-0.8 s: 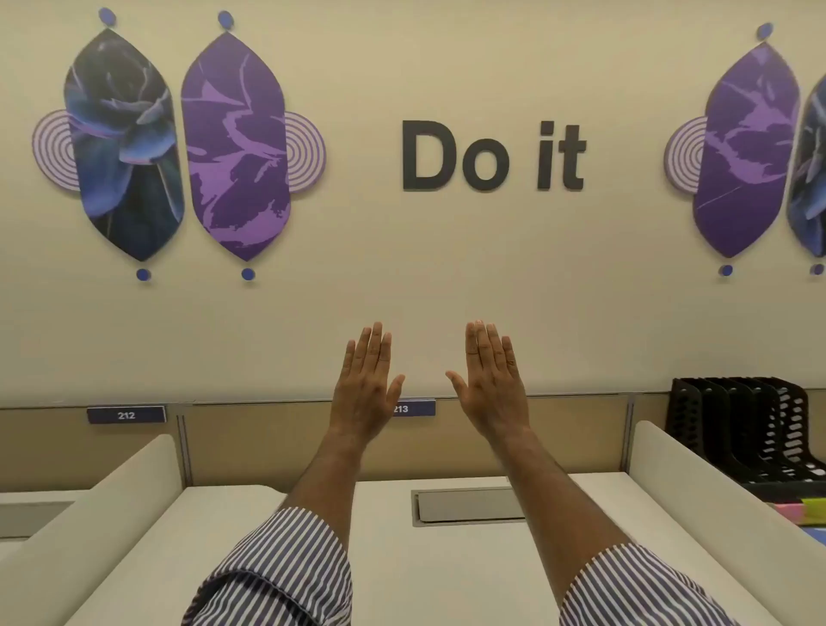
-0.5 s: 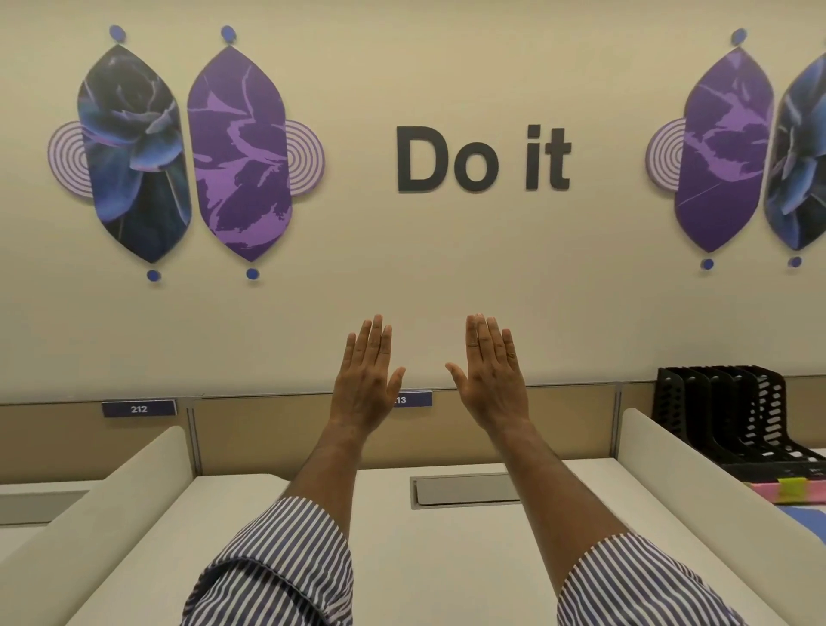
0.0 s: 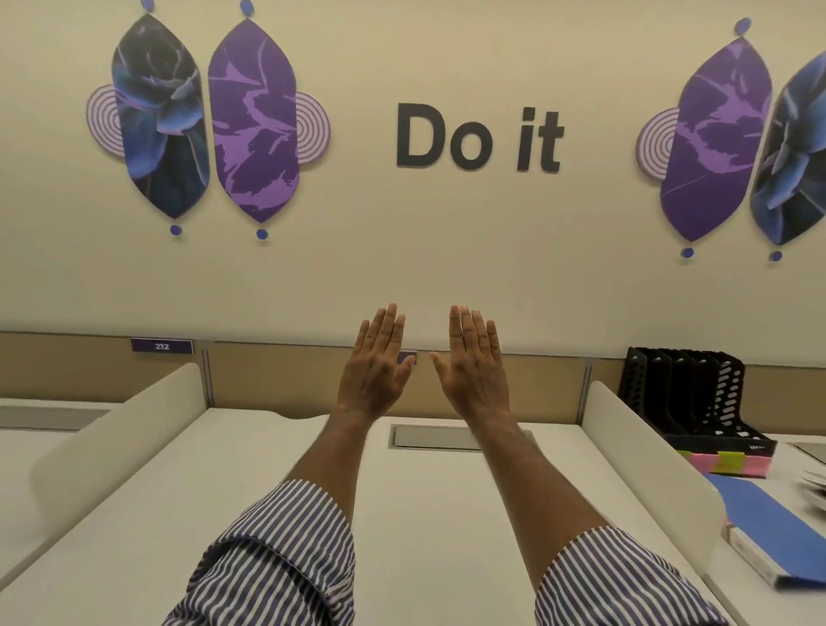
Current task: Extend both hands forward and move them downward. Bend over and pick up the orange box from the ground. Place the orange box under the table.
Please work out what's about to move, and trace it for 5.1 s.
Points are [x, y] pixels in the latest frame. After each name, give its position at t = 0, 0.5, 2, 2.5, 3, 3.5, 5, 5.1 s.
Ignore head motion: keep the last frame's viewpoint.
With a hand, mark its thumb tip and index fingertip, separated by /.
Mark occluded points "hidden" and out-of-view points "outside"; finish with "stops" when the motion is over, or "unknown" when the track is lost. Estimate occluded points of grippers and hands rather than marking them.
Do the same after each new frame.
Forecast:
left hand: [409, 354]/[396, 317] [380, 434]/[366, 383] outside outside outside outside outside outside
right hand: [434, 354]/[460, 313] [425, 430]/[457, 380] outside outside outside outside outside outside

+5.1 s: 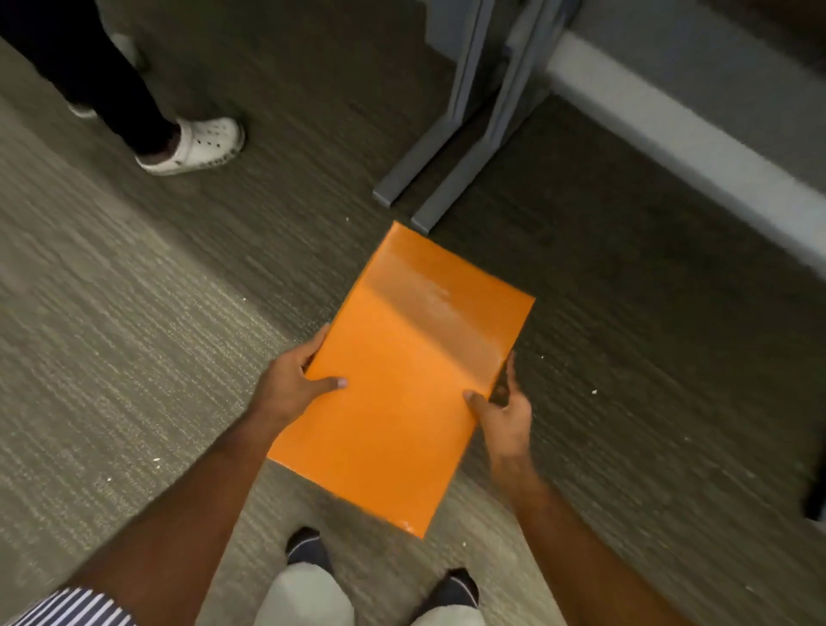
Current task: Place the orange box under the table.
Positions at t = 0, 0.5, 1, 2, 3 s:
orange box: [405, 376] [450, 242] [504, 239] [498, 238] [535, 175]
left hand: [344, 380]/[325, 323] [385, 249]/[401, 228] [449, 230]/[466, 226] [449, 282]/[469, 257] [483, 218]/[497, 185]
right hand: [468, 391]/[514, 355] [507, 254]/[526, 229] [558, 251]/[563, 235] [486, 302]/[482, 260] [512, 228]/[506, 194]

